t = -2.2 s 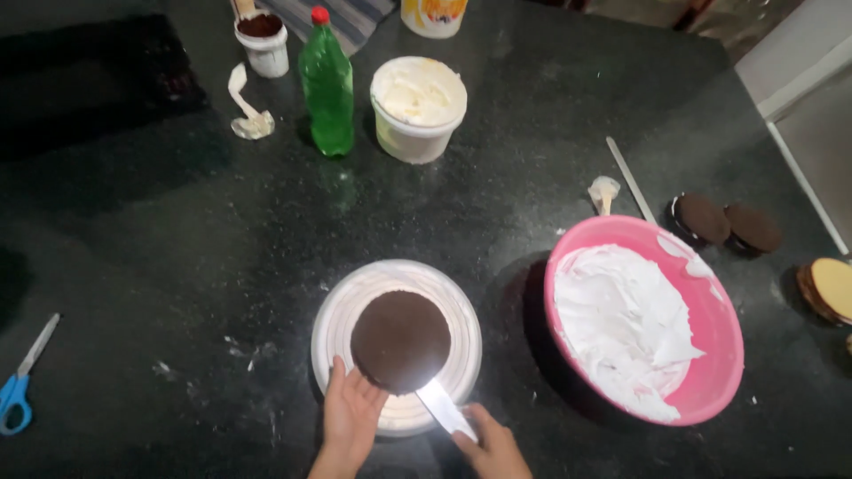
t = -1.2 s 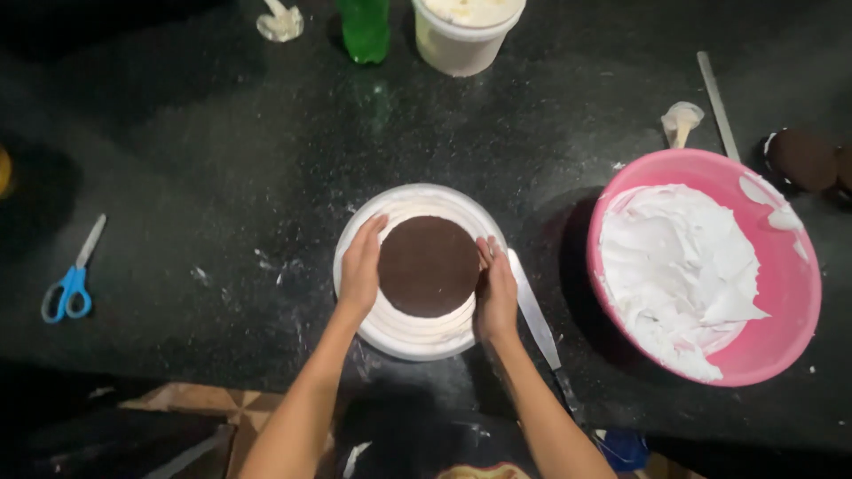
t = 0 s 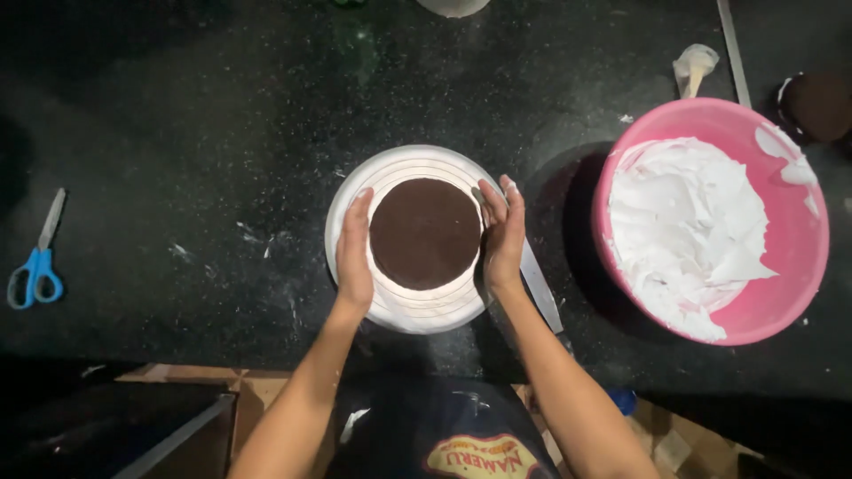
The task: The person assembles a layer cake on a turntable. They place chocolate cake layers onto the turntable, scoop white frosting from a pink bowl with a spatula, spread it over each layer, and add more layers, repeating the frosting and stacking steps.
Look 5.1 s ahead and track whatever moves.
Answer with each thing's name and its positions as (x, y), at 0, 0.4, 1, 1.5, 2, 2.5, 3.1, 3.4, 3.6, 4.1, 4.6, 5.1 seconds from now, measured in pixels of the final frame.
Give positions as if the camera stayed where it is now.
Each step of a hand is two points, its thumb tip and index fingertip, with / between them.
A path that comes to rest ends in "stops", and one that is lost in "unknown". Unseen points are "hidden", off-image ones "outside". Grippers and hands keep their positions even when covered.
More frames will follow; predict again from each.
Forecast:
black-handled metal icing spatula: (552, 319) (552, 319) (552, 319) (552, 319) (552, 319) (552, 319) (548, 320) (563, 300) (493, 315) (649, 350) (839, 393) (690, 335)
crumpled clear plastic wrap: hidden hidden hidden hidden hidden hidden hidden hidden (333, 336) (320, 302) (308, 269) (308, 269)
left hand: (355, 209)/(371, 184) (380, 206)/(384, 180) (384, 213)/(379, 183) (388, 209)/(387, 183) (386, 200)/(393, 178) (378, 203)/(386, 182) (426, 366)/(430, 365) (377, 328)/(369, 307) (346, 345)/(331, 327) (334, 333)/(340, 318) (319, 297)/(331, 292) (377, 311)/(363, 280)
right hand: (518, 206)/(501, 177) (494, 202)/(490, 167) (498, 206)/(506, 169) (493, 208)/(501, 168) (503, 218)/(503, 182) (488, 213)/(476, 182) (542, 327)/(555, 299) (551, 315)/(557, 304) (487, 328)/(486, 319) (428, 388)/(412, 372) (820, 400)/(815, 369) (672, 330)/(662, 310)

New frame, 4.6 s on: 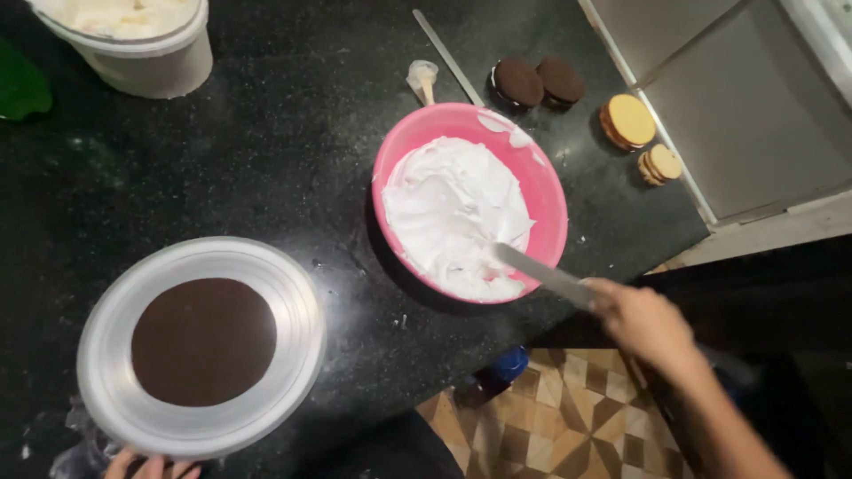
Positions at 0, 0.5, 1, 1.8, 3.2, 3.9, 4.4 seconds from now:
round chocolate cake: (202, 341) (202, 341) (202, 341) (202, 341) (215, 314) (208, 310) (211, 300)
round silver cake turntable: (201, 347) (215, 345) (182, 364) (200, 322) (183, 345) (182, 340) (185, 326)
black-handled metal icing spatula: (592, 299) (496, 303) (341, 325) (549, 269) (296, 354) (313, 327) (329, 339)
left hand: (167, 447)/(183, 432) (231, 430)/(204, 404) (242, 425)/(221, 408) (231, 411)/(201, 391) (200, 431)/(198, 413) (222, 436)/(227, 417) (218, 430)/(224, 414)
right hand: (594, 306)/(584, 283) (490, 302)/(481, 287) (373, 343)/(349, 315) (549, 269)/(540, 257) (313, 364)/(297, 344) (334, 354)/(315, 326) (347, 365)/(329, 336)

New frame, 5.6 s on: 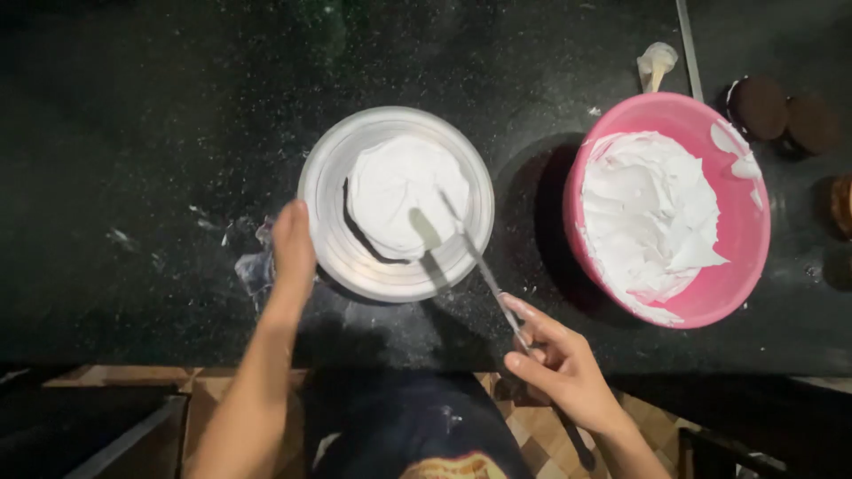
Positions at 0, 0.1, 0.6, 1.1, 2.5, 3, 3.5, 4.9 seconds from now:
round chocolate cake: (406, 197) (402, 198) (402, 193) (397, 193) (397, 193) (397, 193) (414, 195) (422, 178)
round silver cake turntable: (395, 205) (397, 203) (405, 197) (413, 187) (370, 204) (374, 203) (403, 204) (400, 198)
black-handled metal icing spatula: (514, 323) (525, 293) (538, 266) (504, 249) (725, 294) (653, 295) (662, 245) (383, 219)
left hand: (301, 203)/(320, 204) (300, 171)/(319, 171) (502, 367)/(511, 351) (483, 305)/(487, 284) (359, 308)/(356, 301) (399, 300)/(388, 288) (322, 257)/(317, 240) (384, 256)/(376, 246)
right hand: (511, 362)/(500, 310) (527, 348)/(522, 297) (549, 290)/(543, 259) (528, 269)/(512, 239) (724, 313)/(716, 277) (655, 296)/(646, 277) (677, 265)/(667, 237) (393, 240)/(363, 228)

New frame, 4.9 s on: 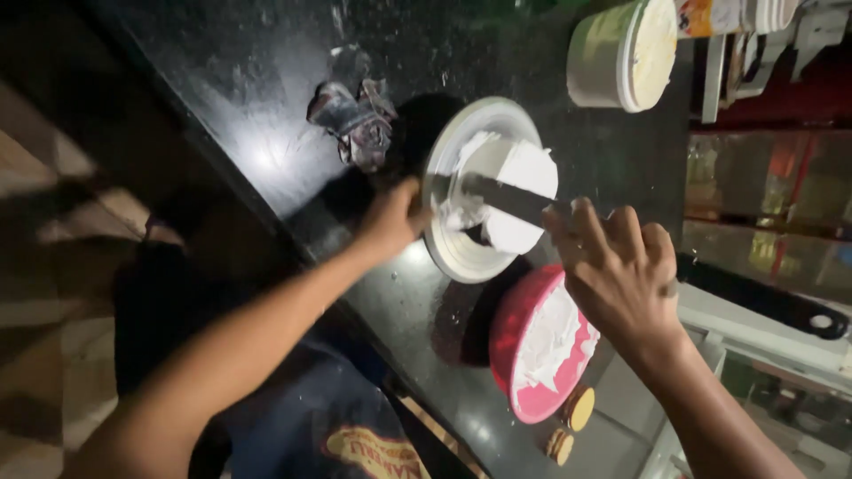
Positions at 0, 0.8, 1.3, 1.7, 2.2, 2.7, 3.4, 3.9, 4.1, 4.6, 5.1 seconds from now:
round silver cake turntable: (482, 190) (464, 181) (446, 164) (451, 170) (479, 191) (488, 184) (487, 183) (470, 176) (462, 166) (469, 174) (481, 185)
black-handled metal icing spatula: (586, 226) (608, 314) (542, 423) (540, 406) (675, 258) (604, 224) (612, 221) (590, 392) (552, 381) (549, 358) (661, 259)
left hand: (436, 215)/(432, 201) (406, 210)/(408, 195) (385, 206)/(383, 197) (397, 205)/(398, 191) (435, 239)/(437, 230) (442, 222)/(436, 210) (432, 205)/(434, 180) (420, 222)/(419, 200) (413, 218)/(410, 202) (421, 215)/(422, 194) (435, 236)/(434, 219)
right hand: (572, 242)/(554, 214) (608, 327)/(608, 306) (541, 424)/(540, 414) (545, 404)/(534, 396) (679, 284)/(675, 267) (592, 237)/(565, 208) (583, 221)/(573, 191) (590, 390)/(591, 373) (550, 369)/(552, 352) (554, 355)/(553, 341) (650, 280)/(652, 250)

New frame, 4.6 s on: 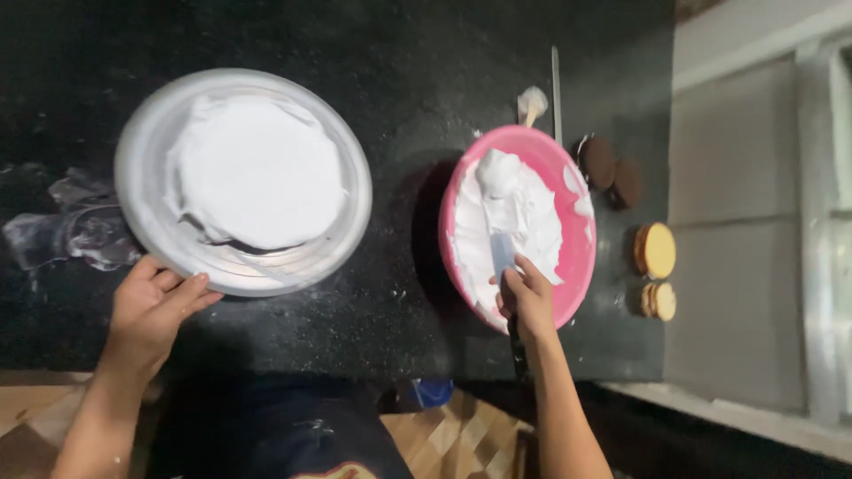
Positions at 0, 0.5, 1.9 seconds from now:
black-handled metal icing spatula: (509, 277) (308, 177) (180, 174)
left hand: (200, 274)/(195, 249) (245, 276)/(242, 256) (265, 267)/(270, 259)
right hand: (507, 273)/(506, 254) (333, 209)/(281, 177) (175, 194)/(145, 180)

